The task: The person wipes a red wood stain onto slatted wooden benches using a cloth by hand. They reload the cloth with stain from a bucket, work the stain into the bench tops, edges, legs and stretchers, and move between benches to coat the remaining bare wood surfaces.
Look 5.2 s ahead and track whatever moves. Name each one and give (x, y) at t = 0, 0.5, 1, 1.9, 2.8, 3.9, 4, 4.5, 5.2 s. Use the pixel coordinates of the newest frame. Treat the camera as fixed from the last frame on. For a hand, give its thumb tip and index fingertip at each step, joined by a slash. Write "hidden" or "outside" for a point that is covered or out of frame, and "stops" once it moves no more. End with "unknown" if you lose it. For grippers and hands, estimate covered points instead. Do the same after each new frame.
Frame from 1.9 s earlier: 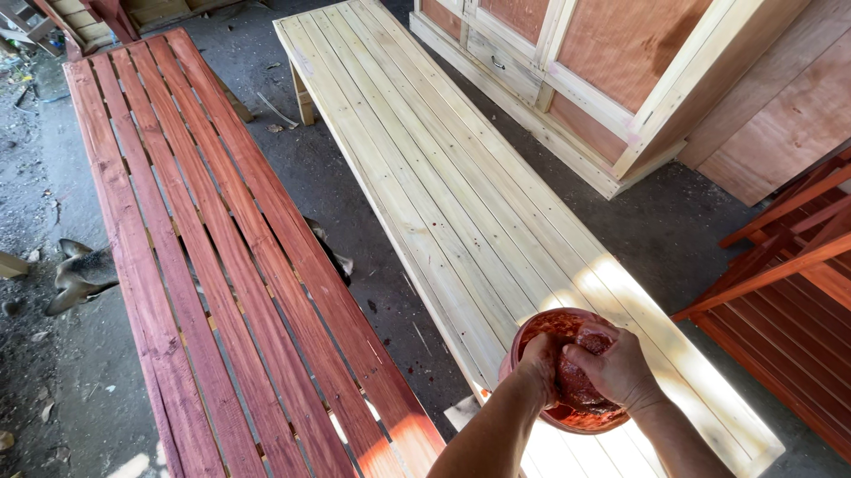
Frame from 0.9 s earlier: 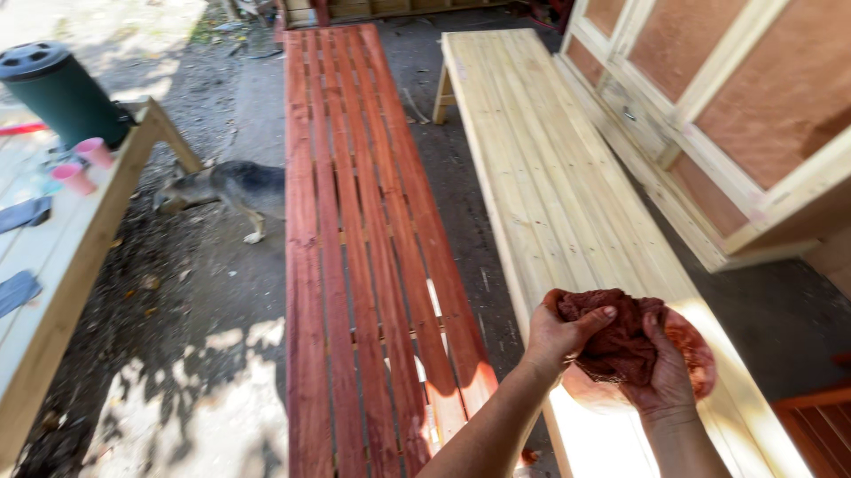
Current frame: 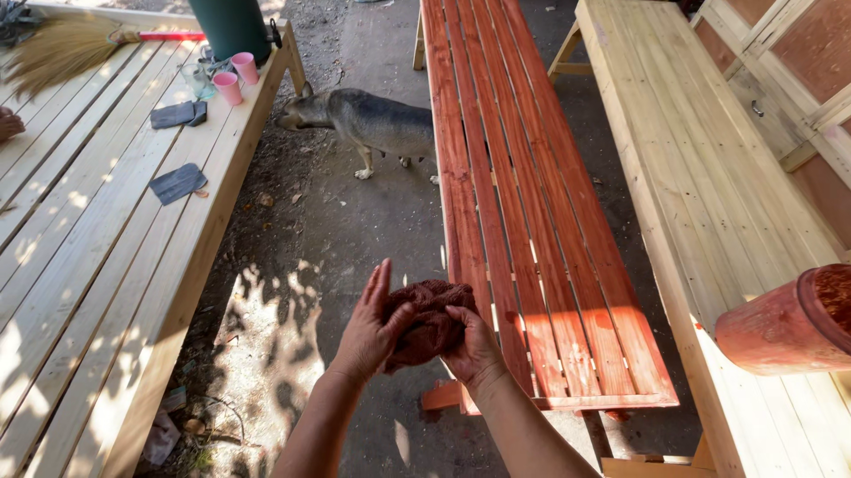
red-brown stained cloth: (424, 321) (457, 303) (438, 343) (456, 318) (454, 279) (433, 306) (437, 295) (501, 292) (551, 413)
left hand: (421, 310)/(392, 269) (459, 319)/(447, 279) (454, 345)/(428, 325) (462, 316)/(450, 307) (460, 275)/(444, 265) (435, 284)/(431, 277) (442, 281)/(438, 271) (496, 318)/(508, 301) (555, 414)/(565, 414)
right hand: (446, 300)/(427, 286) (491, 290)/(464, 293) (524, 287)/(498, 293) (498, 265)/(478, 267) (515, 291)/(496, 288) (499, 339)/(484, 330) (506, 340)/(493, 331) (568, 431)/(559, 414) (607, 476)/(602, 452)

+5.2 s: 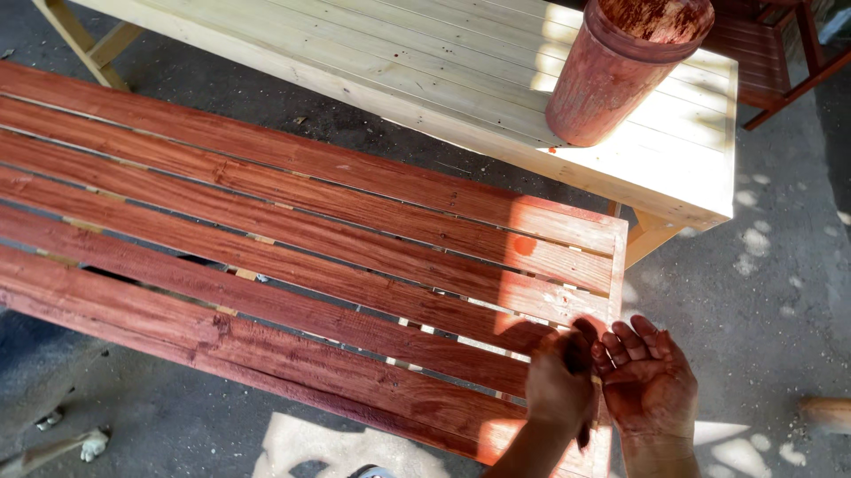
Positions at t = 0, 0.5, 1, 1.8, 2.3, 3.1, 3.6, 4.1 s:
red-brown stained cloth: (578, 356) (550, 262) outside outside (516, 477) (536, 472) (523, 425) (510, 474)
left hand: (583, 353)/(580, 338) (577, 278)/(562, 253) outside/(691, 466) (507, 462)/(514, 462) (539, 449)/(548, 433) (549, 451)/(559, 446) (521, 447)/(523, 433) (520, 465)/(534, 455)
right hand: (666, 334)/(639, 325) (681, 401)/(657, 383) outside outside outside outside outside outside

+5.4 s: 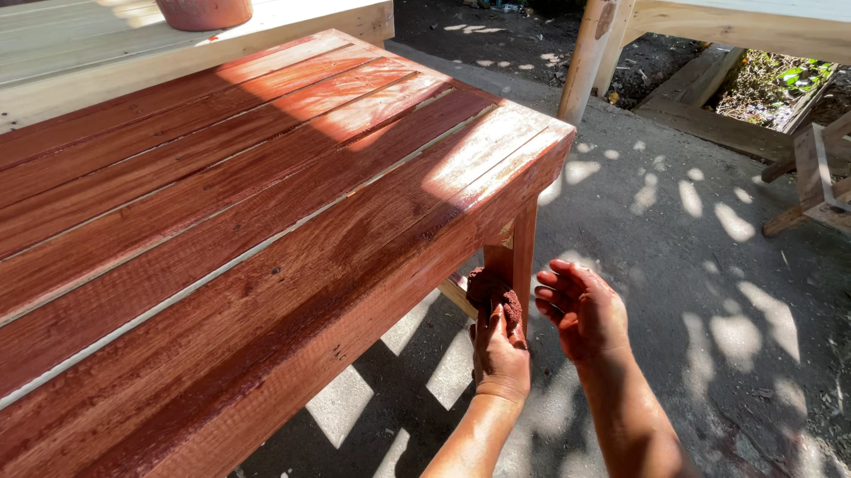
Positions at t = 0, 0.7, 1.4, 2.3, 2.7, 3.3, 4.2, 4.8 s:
red-brown stained cloth: (493, 297) (462, 294) (456, 324) (487, 332) (501, 336) (499, 367) (508, 354) (509, 351)
left hand: (518, 320)/(501, 299) (465, 329)/(465, 286) (448, 303)/(424, 281) (426, 288)/(423, 276) (501, 337)/(472, 321) (479, 351)/(468, 332) (510, 336)/(498, 323) (519, 332)/(510, 321)
right hand: (579, 267)/(559, 266) (564, 276)/(548, 274) (579, 296)/(562, 296) (595, 308)/(576, 307) (579, 304)/(556, 306) (562, 337)/(540, 341) (576, 383)/(555, 391) (584, 384)/(564, 392)

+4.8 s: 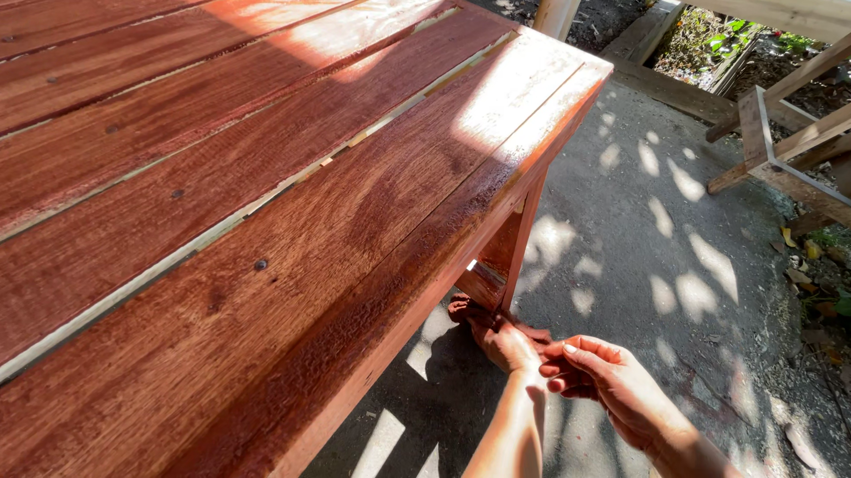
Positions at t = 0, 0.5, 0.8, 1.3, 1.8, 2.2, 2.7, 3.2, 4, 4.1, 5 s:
red-brown stained cloth: (487, 319) (502, 338) (533, 367) (583, 403) (579, 377) (589, 367) (518, 378) (527, 379) (563, 393) (539, 377) (510, 374)
left hand: (497, 299)/(486, 288) (474, 301)/(476, 292) (501, 319)/(510, 316) (593, 394)/(600, 350) (549, 347)/(562, 321) (565, 345)/(576, 317) (443, 328)/(444, 324) (467, 319)/(454, 305) (509, 349)/(490, 332) (485, 336)/(464, 320) (446, 312)/(438, 304)
right hand: (570, 349)/(549, 358) (575, 365)/(557, 372) (593, 354)/(578, 352) (592, 369)/(566, 380) (608, 348)/(579, 356) (617, 378)/(590, 364) (551, 415)/(545, 414) (529, 404)/(526, 416) (579, 411)/(579, 417) (557, 413)/(560, 419) (521, 415)/(525, 417)

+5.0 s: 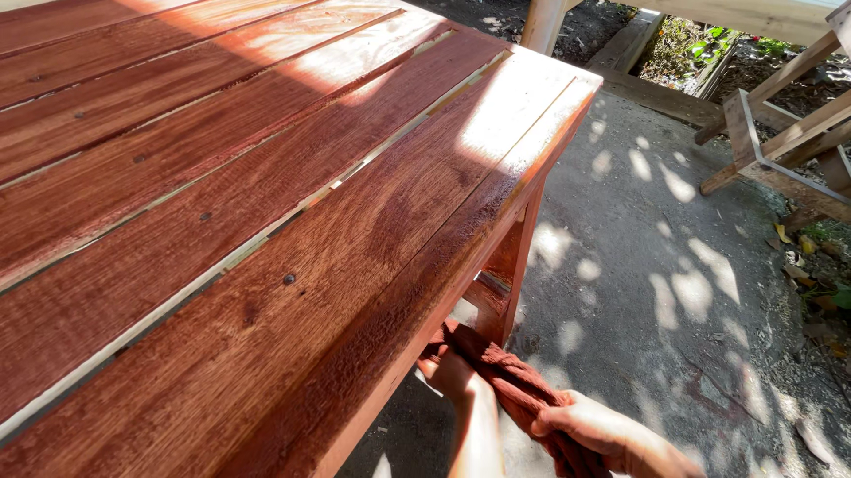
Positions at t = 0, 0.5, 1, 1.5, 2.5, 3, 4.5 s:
red-brown stained cloth: (519, 385) (537, 371) (528, 347) (528, 344) (533, 375) (529, 359) (522, 358)
left hand: (451, 326)/(442, 318) (499, 322)/(474, 297) (488, 275)/(459, 263) (422, 327)/(422, 310) (445, 301)/(445, 281) (469, 260)/(453, 243) (465, 300)/(453, 286)
right hand: (532, 427)/(536, 428) (545, 424)/(554, 429) (528, 385)/(529, 384) (582, 354)/(570, 347) (580, 369)/(562, 363) (542, 364)/(527, 355) (545, 363)/(531, 351)

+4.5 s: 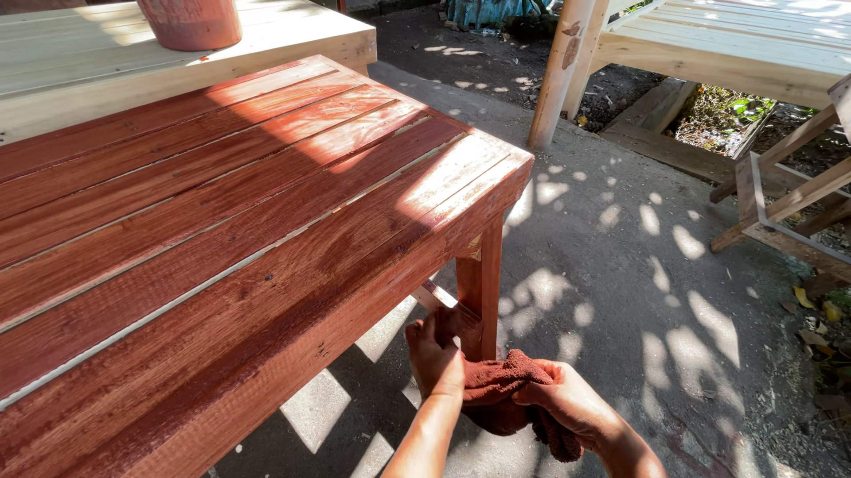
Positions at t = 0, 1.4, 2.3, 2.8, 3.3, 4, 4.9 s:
red-brown stained cloth: (500, 388) (482, 384) (485, 372) (514, 363) (510, 331) (525, 319) (526, 298)
left hand: (456, 331)/(448, 318) (446, 312)/(457, 301) (448, 306)/(449, 304) (470, 307)/(462, 301) (466, 271)/(455, 254) (501, 262)/(489, 250) (490, 240)/(491, 231)
right hand: (517, 393)/(507, 382) (495, 392)/(486, 381) (501, 376)/(494, 365) (520, 357)/(515, 353) (519, 354)/(510, 343) (513, 357)/(511, 358) (536, 350)/(527, 344)

